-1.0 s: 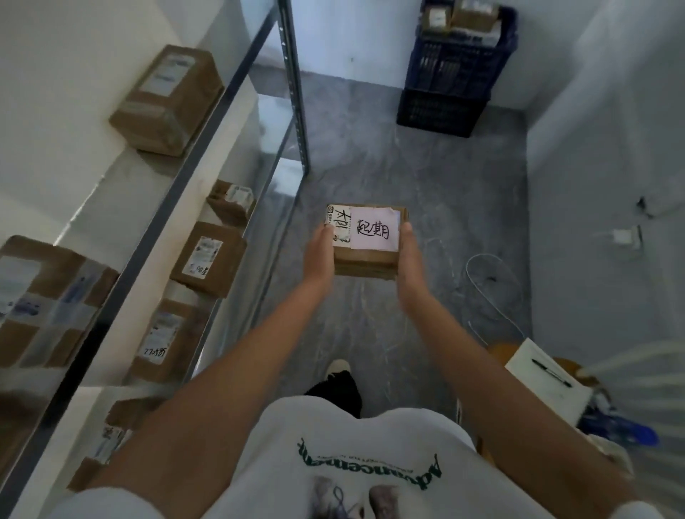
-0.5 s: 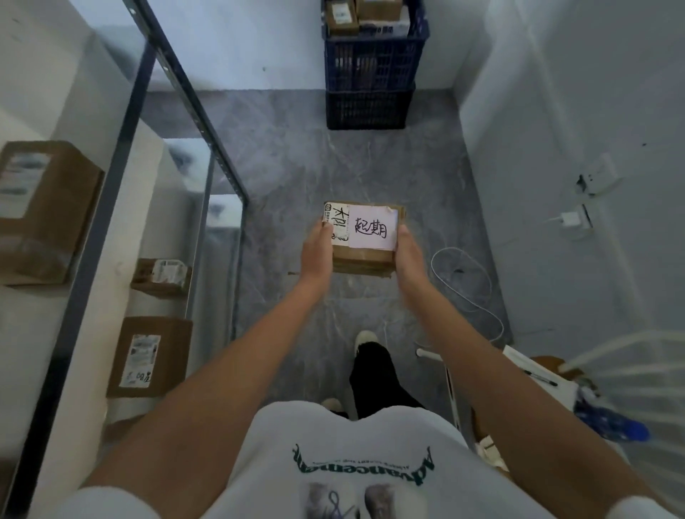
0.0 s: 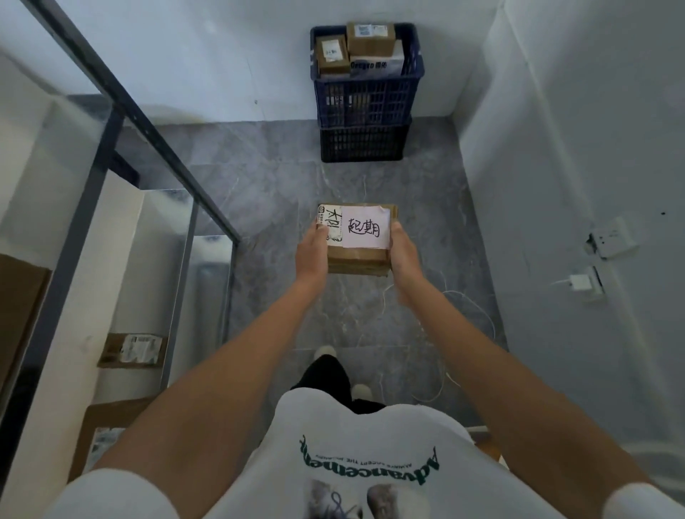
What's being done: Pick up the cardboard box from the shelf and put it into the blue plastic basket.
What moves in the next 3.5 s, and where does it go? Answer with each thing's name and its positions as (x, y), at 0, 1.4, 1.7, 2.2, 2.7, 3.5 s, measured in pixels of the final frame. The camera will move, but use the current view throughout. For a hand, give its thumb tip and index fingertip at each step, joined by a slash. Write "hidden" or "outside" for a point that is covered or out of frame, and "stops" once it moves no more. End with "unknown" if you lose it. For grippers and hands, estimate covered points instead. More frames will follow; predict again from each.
small cardboard box with pale pink handwritten label: (358, 238) (389, 33) (389, 23) (394, 56) (388, 98) (386, 84)
left hand: (325, 229)/(336, 224) (371, 23)/(377, 26) (372, 13)/(373, 24) (381, 40)/(385, 56) (377, 84)/(383, 92) (372, 78)/(368, 84)
right hand: (394, 224)/(374, 229) (411, 27)/(397, 36) (408, 16)/(397, 28) (408, 50)/(400, 59) (402, 89)/(397, 101) (403, 70)/(399, 85)

